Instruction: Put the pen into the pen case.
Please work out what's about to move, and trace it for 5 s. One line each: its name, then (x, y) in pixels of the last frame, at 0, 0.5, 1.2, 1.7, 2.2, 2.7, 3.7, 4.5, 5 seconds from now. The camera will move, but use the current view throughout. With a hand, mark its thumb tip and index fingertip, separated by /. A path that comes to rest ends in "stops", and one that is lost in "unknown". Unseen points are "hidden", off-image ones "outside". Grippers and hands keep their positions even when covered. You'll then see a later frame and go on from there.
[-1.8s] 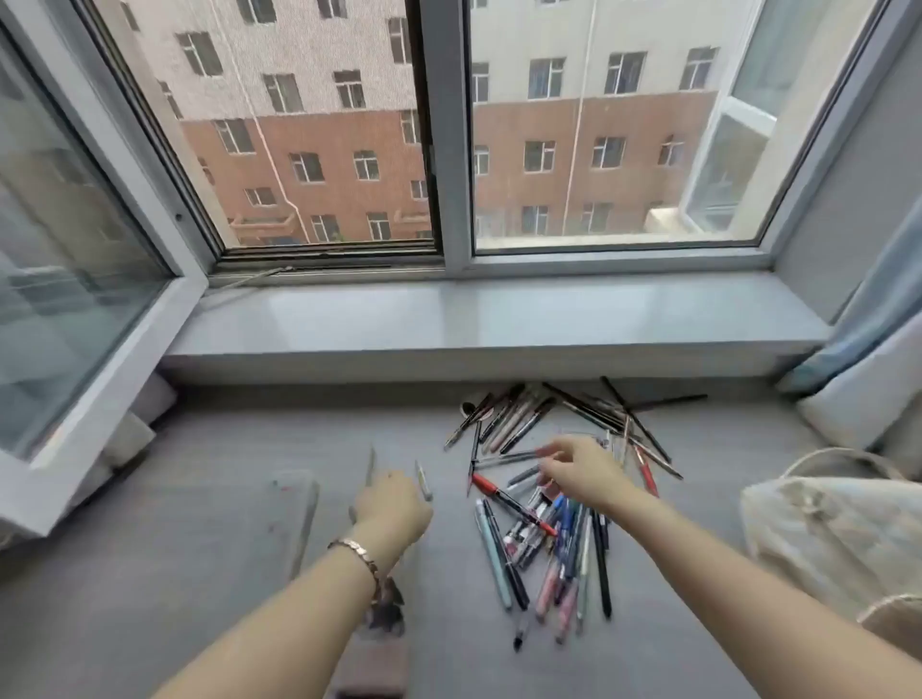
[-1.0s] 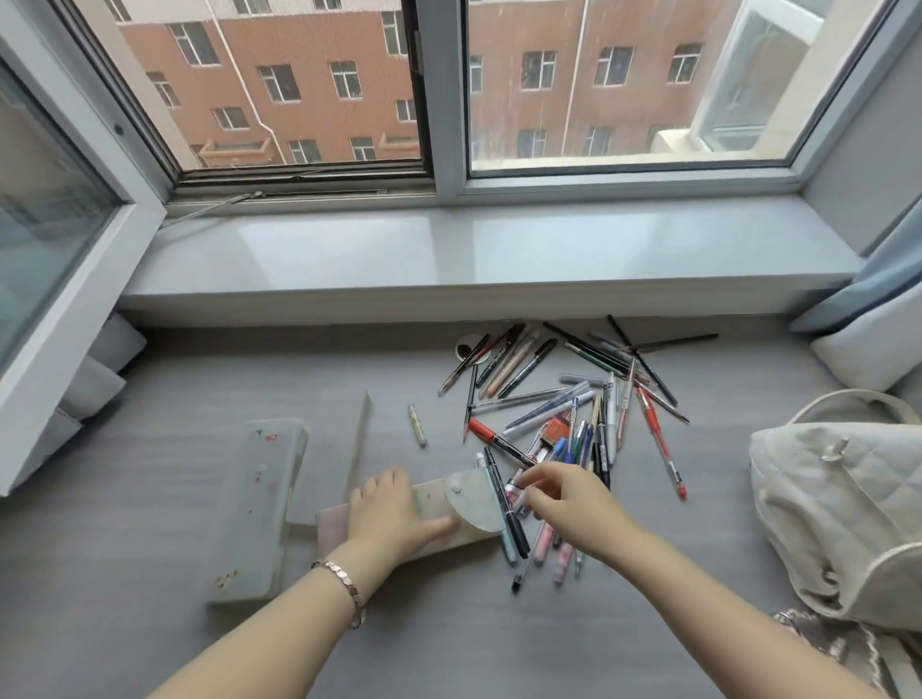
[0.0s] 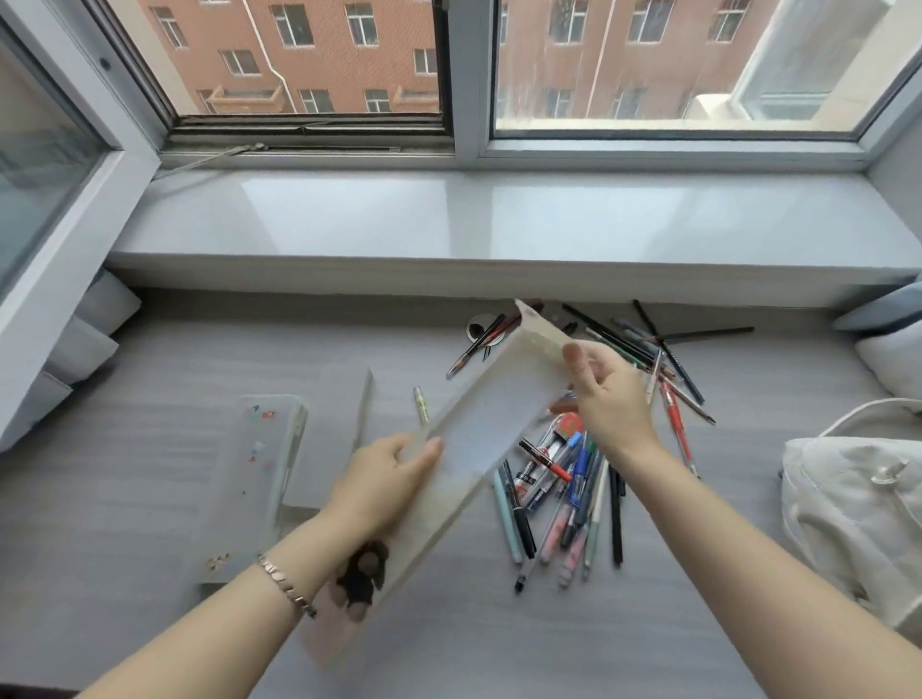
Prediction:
cream pen case with bear picture: (432, 483) (382, 509) (393, 520) (448, 536) (404, 510) (428, 502) (428, 533) (470, 541) (447, 528)
mint pen and black pen: (513, 515) (501, 496) (479, 433) (478, 470) (427, 424) (454, 421) (474, 463) (515, 491) (488, 454)
red-capped marker and blue-capped pen: (540, 458) (540, 458) (540, 458) (516, 435) (501, 420) (571, 434) (581, 413) (505, 476) (467, 450)
left hand: (446, 436)/(420, 470) (387, 438)/(365, 479) (392, 446)/(383, 486) (449, 452)/(449, 436) (387, 433)/(385, 424) (416, 424)/(412, 417) (418, 458)/(413, 447) (461, 464)/(462, 452) (426, 454)/(429, 446)
right hand: (565, 342)/(550, 351) (546, 507)/(527, 500) (483, 400)/(475, 413) (481, 416)/(471, 399) (516, 429)/(512, 412) (557, 445)/(574, 462) (561, 409)/(556, 428) (500, 451)/(502, 429) (617, 498)/(591, 495)

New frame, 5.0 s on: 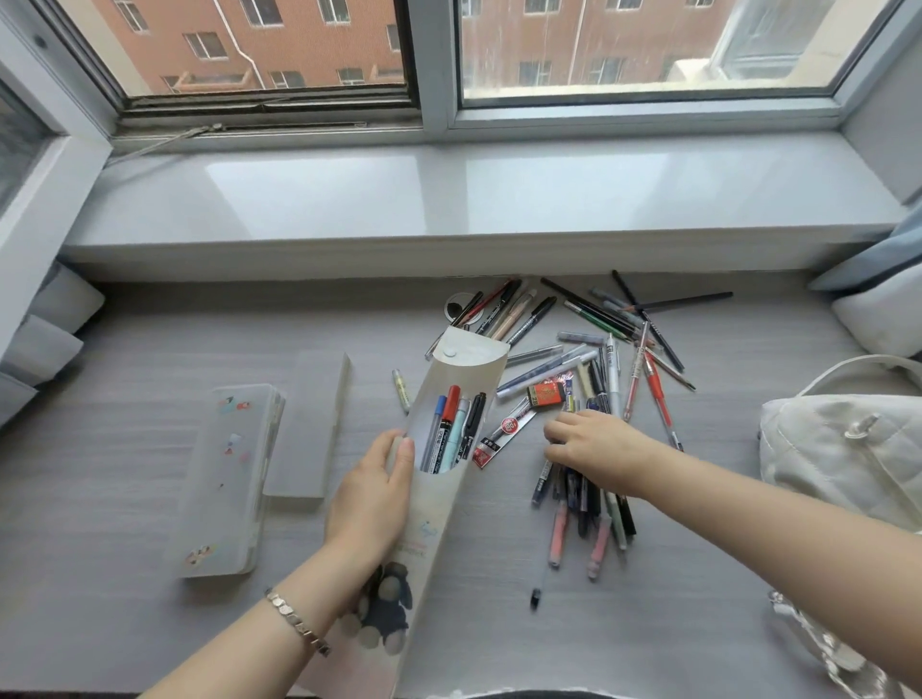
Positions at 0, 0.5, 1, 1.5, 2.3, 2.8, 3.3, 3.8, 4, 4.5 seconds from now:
cream pen case with bear picture: (428, 507) (429, 508) (440, 510) (448, 520) (449, 519) (444, 509) (453, 512) (481, 519) (480, 524) (457, 522)
mint pen and black pen: (462, 431) (473, 432) (485, 435) (490, 447) (494, 449) (489, 439) (499, 441) hidden hidden hidden
red-capped marker and blue-capped pen: (441, 428) (448, 428) (461, 432) (467, 443) (469, 436) (465, 424) (476, 426) (482, 429) (485, 430) (491, 434)
bunch of blue and clear pens: (562, 483) (568, 456) (557, 481) (594, 406) (483, 446) (475, 437) (485, 438) (497, 438) (501, 438) (513, 439)
bunch of dark grey and purple pens: hidden hidden hidden (589, 489) (581, 462) (577, 450) (602, 465) (529, 422) (518, 447) (473, 442)
pale green pen and dark pen: hidden hidden hidden (626, 524) (626, 524) (626, 524) (626, 524) (618, 507) (615, 500) (608, 484)
left hand: (404, 435)/(408, 427) (408, 435)/(407, 422) (420, 438)/(425, 429) (428, 445)/(426, 433) (431, 443)/(429, 440) (425, 435)/(428, 432) (438, 432)/(440, 433) (474, 441)/(473, 428) (475, 444)/(476, 429) (445, 449)/(452, 459)
right hand: (600, 469)/(574, 467) (580, 434)/(572, 440) (526, 483)/(560, 495) (568, 372)/(546, 383) (507, 415)/(500, 404) (561, 421)/(574, 408) (592, 443)/(607, 455) (508, 409)/(518, 383) (534, 384)/(550, 355) (575, 438)/(571, 424)

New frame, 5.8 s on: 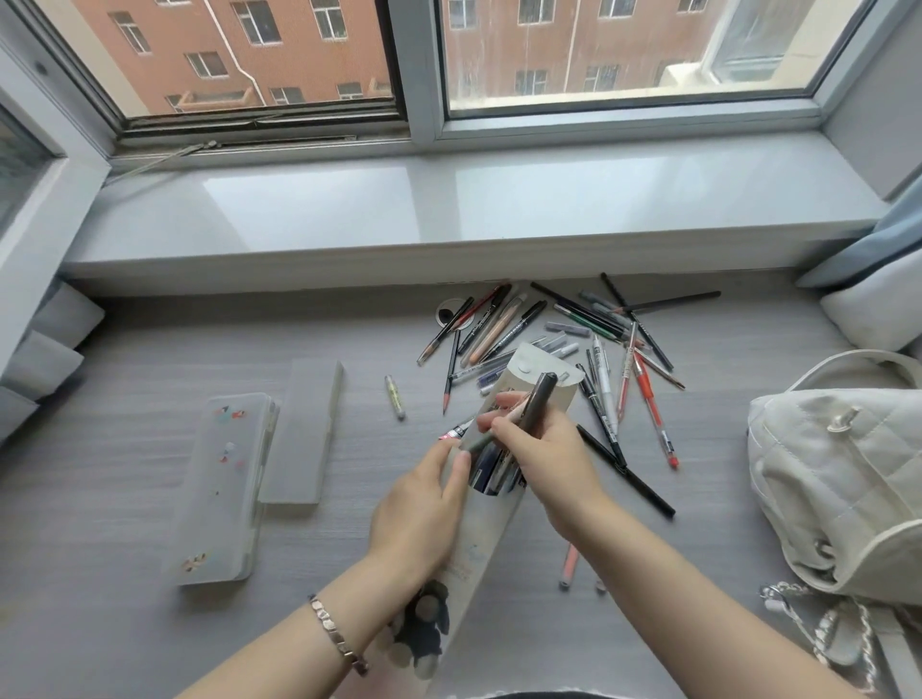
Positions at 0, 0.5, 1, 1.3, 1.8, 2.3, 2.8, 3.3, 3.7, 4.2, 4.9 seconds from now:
cream pen case with bear picture: (473, 525) (482, 523) (475, 521) (463, 516) (460, 516) (473, 516) (487, 524) (473, 493) (493, 464) (488, 451) (489, 488)
bunch of blue and clear pens: hidden hidden (533, 445) (513, 441) (505, 436) (514, 429) (523, 422) (531, 415) (545, 397) (541, 384) hidden
bunch of dark grey and purple pens: hidden hidden (493, 442) (479, 438) (473, 439) hidden hidden hidden hidden hidden hidden
pale green pen and dark pen: (519, 429) (504, 437) (485, 430) (470, 426) (464, 426) (478, 423) (499, 428) (481, 399) (498, 377) (495, 368) hidden
pair of black markers: (622, 468) (622, 468) (622, 468) (610, 436) (617, 451) (536, 416) (532, 443) (515, 394) (541, 353) (531, 333) (515, 381)
pair of red gel pens: (651, 405) (651, 405) (651, 405) (651, 405) (651, 405) (651, 405) (651, 405) (651, 405) (667, 352) (648, 293) (555, 341)
left hand: (462, 447)/(462, 429) (470, 447)/(479, 442) (466, 443)/(466, 434) (451, 440)/(454, 435) (443, 444)/(449, 446) (463, 445)/(464, 432) (480, 448)/(484, 437) (465, 415)/(471, 417) (482, 394)/(489, 407) (478, 382)/(485, 391) (482, 414)/(497, 427)
right hand: (492, 412)/(493, 393) (529, 385)/(528, 358) (603, 411)/(598, 404) (594, 408)/(599, 402) (615, 446)/(624, 456) (523, 383)/(536, 351) (512, 414)/(525, 368) (623, 374)/(618, 358) (652, 381)/(658, 379) (635, 319)/(623, 343) (551, 328)/(566, 306)

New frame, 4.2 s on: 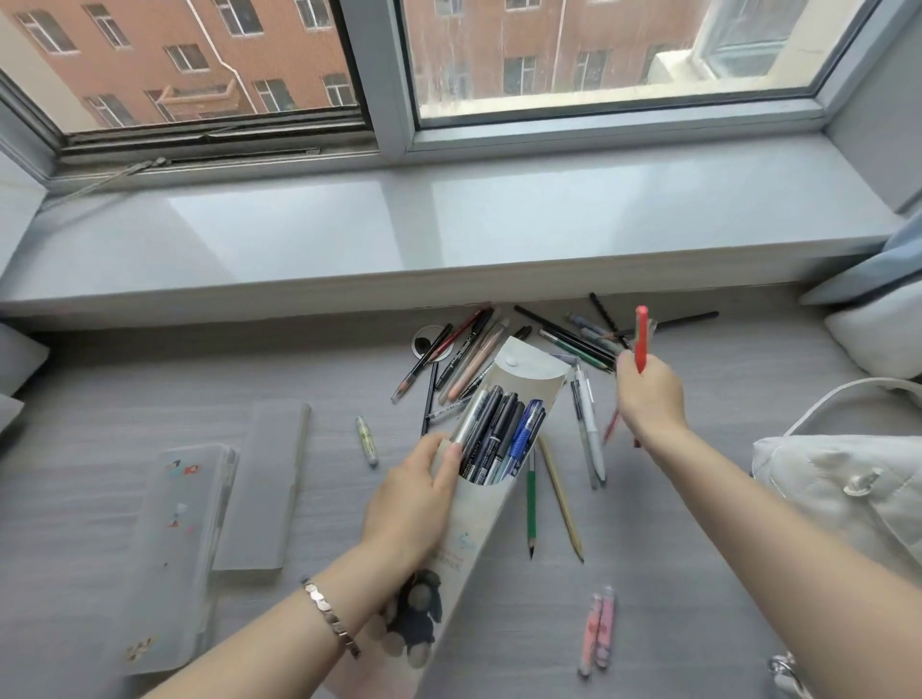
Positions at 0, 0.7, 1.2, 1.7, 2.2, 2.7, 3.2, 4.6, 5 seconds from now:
cream pen case with bear picture: (465, 516) (464, 568) (460, 592) (466, 587) (469, 582) (442, 551) (399, 470) (446, 589) (446, 595)
pair of black markers: (496, 435) (479, 500) (485, 526) (487, 520) (489, 524) (451, 475) (384, 377) (451, 525) (450, 534)
pair of red gel pens: (640, 368) hidden hidden hidden outside (445, 531) (370, 362) (443, 633) (423, 667)
black and clear pen: (519, 336) (519, 336) (519, 336) (519, 336) (519, 336) (519, 336) (498, 350) (521, 509) (511, 538)
left hand: (452, 438)/(462, 443) (455, 480)/(474, 492) (462, 494)/(479, 506) (464, 496)/(478, 501) (463, 497)/(471, 488) (437, 460)/(445, 462) (378, 400)/(393, 407) (430, 504)/(438, 483) (435, 507)/(440, 484)
right hand: (627, 354)/(614, 382) (529, 389)/(547, 362) (550, 446)/(548, 432) (536, 449)/(553, 407) (539, 435)/(556, 396) (516, 418)/(505, 391) (506, 339)/(528, 321) (564, 453)/(529, 422) (512, 445)/(510, 401)

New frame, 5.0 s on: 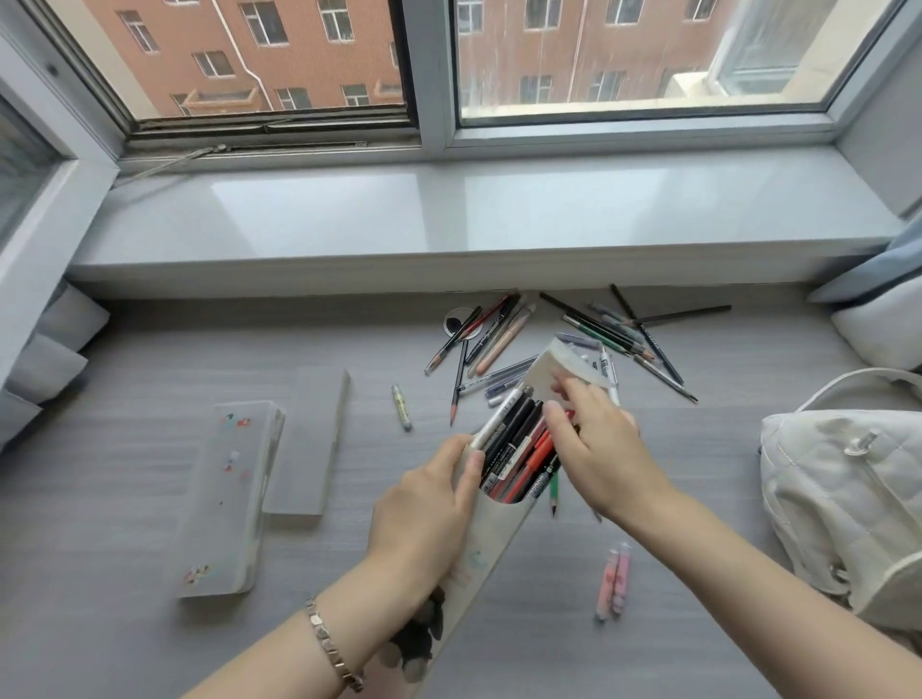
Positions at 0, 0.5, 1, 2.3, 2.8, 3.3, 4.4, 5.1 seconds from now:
cream pen case with bear picture: (484, 525) (467, 549) (486, 487) (472, 475) (477, 483) (477, 478) (476, 480) (488, 509)
pair of black markers: (510, 437) (512, 464) (535, 440) (535, 440) (538, 448) (544, 445) hidden hidden
pair of red gel pens: (530, 458) (542, 489) (557, 461) (559, 468) (562, 475) (554, 473) hidden hidden
black and clear pen: (545, 476) (560, 503) (572, 476) (564, 485) hidden hidden hidden hidden
left hand: (477, 446)/(478, 433) (511, 503)/(487, 459) (441, 565)/(408, 454) (449, 516)/(421, 417) (456, 524)/(429, 429) (457, 515)/(433, 424) (448, 534)/(449, 434) (436, 513)/(486, 452)
right hand: (547, 396)/(544, 362) (564, 392)/(610, 333) (634, 408)/(612, 428) (560, 459)/(580, 425) (551, 481)/(566, 460) (583, 477)/(567, 433) (538, 485)/(556, 408) (578, 502)/(555, 498)

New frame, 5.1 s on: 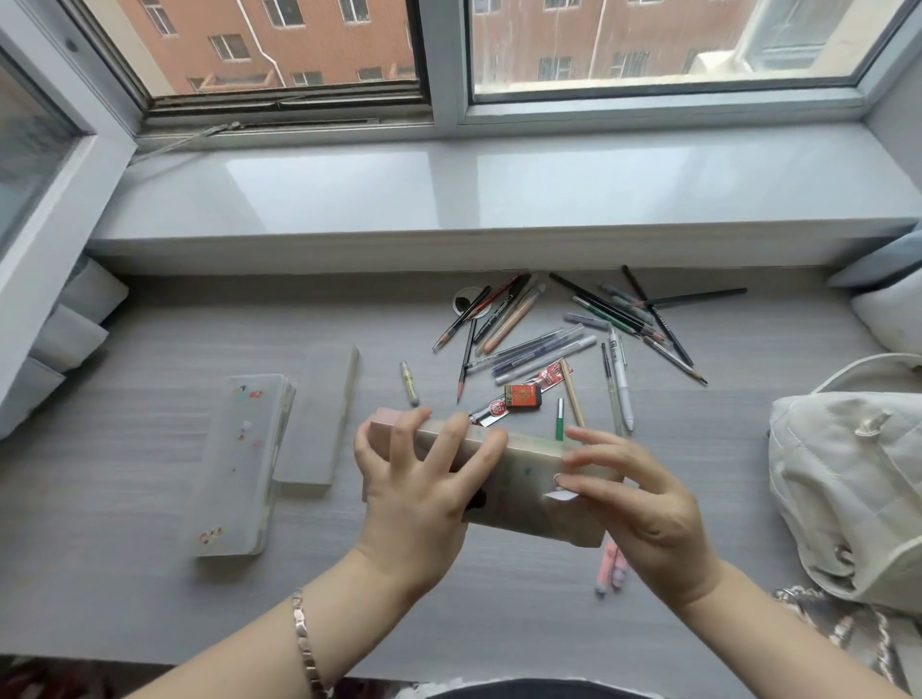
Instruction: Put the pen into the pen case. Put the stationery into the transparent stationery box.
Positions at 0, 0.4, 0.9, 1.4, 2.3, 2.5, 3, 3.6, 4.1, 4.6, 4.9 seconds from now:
cream pen case with bear picture: (490, 478) (486, 465) (487, 471) (415, 447) (429, 451) (432, 448) (429, 451) (413, 481) (375, 495) (355, 442) (351, 441)
left hand: (440, 483)/(490, 424) (442, 447)/(501, 420) (439, 461)/(496, 421) (447, 486)/(382, 432) (385, 461)/(432, 411) (402, 437)/(445, 410) (413, 421)/(455, 414) (379, 496)/(430, 443) (392, 547)/(365, 457) (395, 443)/(322, 412) (292, 410)/(246, 391)
right hand: (578, 472)/(556, 468) (575, 474)/(576, 477) (551, 486)/(564, 436) (526, 399)/(533, 353) (510, 470)/(515, 457) (517, 461)/(525, 465) (533, 467)/(535, 473) (475, 492)/(488, 449) (391, 469)/(380, 433) (424, 390)/(417, 373) (439, 418)/(428, 413)

